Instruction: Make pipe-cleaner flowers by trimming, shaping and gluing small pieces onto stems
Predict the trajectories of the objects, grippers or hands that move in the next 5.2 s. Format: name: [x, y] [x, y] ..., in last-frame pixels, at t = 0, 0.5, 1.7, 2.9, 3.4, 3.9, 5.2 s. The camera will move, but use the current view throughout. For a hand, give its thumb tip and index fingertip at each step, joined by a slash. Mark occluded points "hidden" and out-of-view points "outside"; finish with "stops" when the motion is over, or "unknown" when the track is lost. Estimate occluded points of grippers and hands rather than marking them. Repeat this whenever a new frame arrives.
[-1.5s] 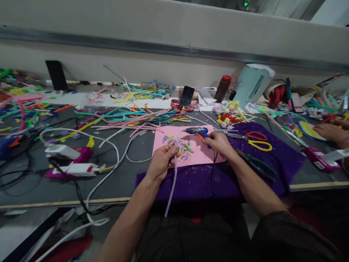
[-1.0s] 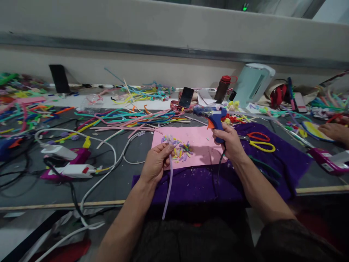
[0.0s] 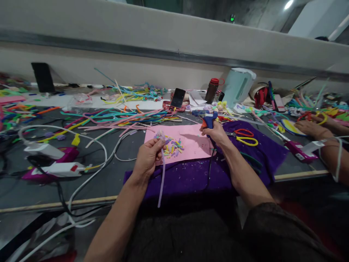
blue hot glue gun: [208, 116] [183, 124] [166, 136] [167, 139] [166, 140] [167, 140] [169, 136]
left hand: [166, 141]/[163, 147] [162, 140]/[161, 148] [159, 140]/[158, 145] stops
right hand: [202, 130]/[202, 127] [195, 133]/[196, 131] [181, 150]/[181, 146] [182, 151]/[184, 148] [182, 152]/[184, 150] [181, 152]/[181, 149] [184, 149]/[184, 146]

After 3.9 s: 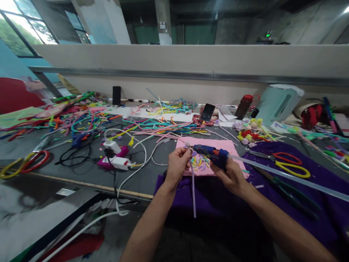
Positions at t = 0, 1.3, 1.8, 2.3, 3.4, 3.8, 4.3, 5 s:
blue hot glue gun: [215, 154] [219, 151] [226, 140] [216, 145] stops
left hand: [192, 150]/[190, 155] [194, 150]/[190, 155] [197, 152]/[193, 156] stops
right hand: [213, 166]/[213, 162] [217, 163]/[216, 159] [224, 147]/[227, 144] unknown

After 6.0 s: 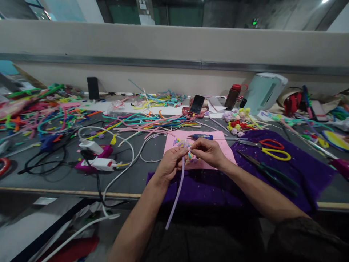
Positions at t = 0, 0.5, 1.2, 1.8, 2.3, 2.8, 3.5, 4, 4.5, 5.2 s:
lavender pipe-cleaner flower stem: [181, 182] [178, 184] [168, 180] [167, 182] [167, 182] [168, 182] [168, 177] [167, 177] [173, 176] [181, 174]
left hand: [189, 149]/[186, 156] [191, 150]/[187, 158] [193, 156]/[193, 162] [195, 159]/[193, 166] [195, 159]/[194, 165] [195, 160]/[194, 166] [190, 151]/[191, 158] [187, 150]/[189, 156] unknown
right hand: [193, 151]/[193, 152] [194, 153]/[194, 155] [203, 146]/[202, 146] [200, 153]/[198, 154] [200, 154]/[199, 155] [201, 155]/[200, 157] [206, 141]/[201, 140] [200, 149]/[194, 137] [197, 154]/[191, 141] [190, 156]/[187, 155]

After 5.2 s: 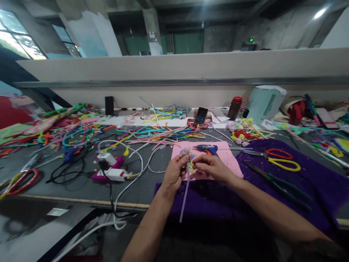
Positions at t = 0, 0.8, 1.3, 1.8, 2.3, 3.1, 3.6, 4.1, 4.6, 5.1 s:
blue hot glue gun: [209, 149] [209, 149] [214, 145] [214, 135] [212, 145] [208, 154] stops
lavender pipe-cleaner flower stem: [188, 183] [196, 187] [194, 188] [199, 183] [200, 181] [199, 183] stops
right hand: [196, 166]/[193, 165] [217, 149]/[220, 154] [218, 150]/[220, 154] [218, 147]/[217, 144] [213, 156]/[209, 150] [209, 168]/[206, 167] stops

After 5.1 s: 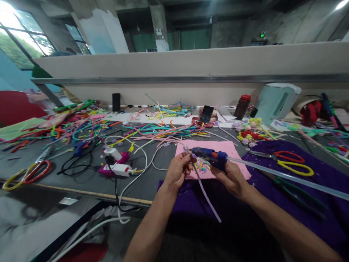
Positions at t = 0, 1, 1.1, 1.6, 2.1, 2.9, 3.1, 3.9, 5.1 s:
blue hot glue gun: [214, 156] [224, 148] stops
lavender pipe-cleaner flower stem: [200, 183] [200, 181] [199, 181] [198, 181] [198, 182] [201, 188] [201, 189] [202, 191] [199, 196]
left hand: [193, 155]/[191, 158] [195, 154]/[193, 158] [194, 154]/[193, 158] [194, 154]/[193, 159] [195, 155]/[195, 160] [198, 158]/[199, 164] [198, 158]/[200, 164] [198, 157]/[200, 160] [199, 159]/[198, 168]

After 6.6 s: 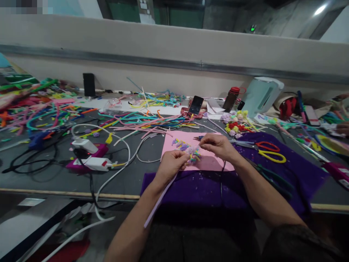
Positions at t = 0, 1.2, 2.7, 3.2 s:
lavender pipe-cleaner flower stem: [167, 187] [165, 192] [164, 190] [169, 179]
left hand: [191, 156]/[189, 161] [191, 163]/[189, 170] [193, 162]/[190, 168] [184, 149]/[186, 152]
right hand: [202, 147]/[200, 147] [198, 156]/[197, 158] [199, 154]/[195, 154] [193, 153]/[190, 156]

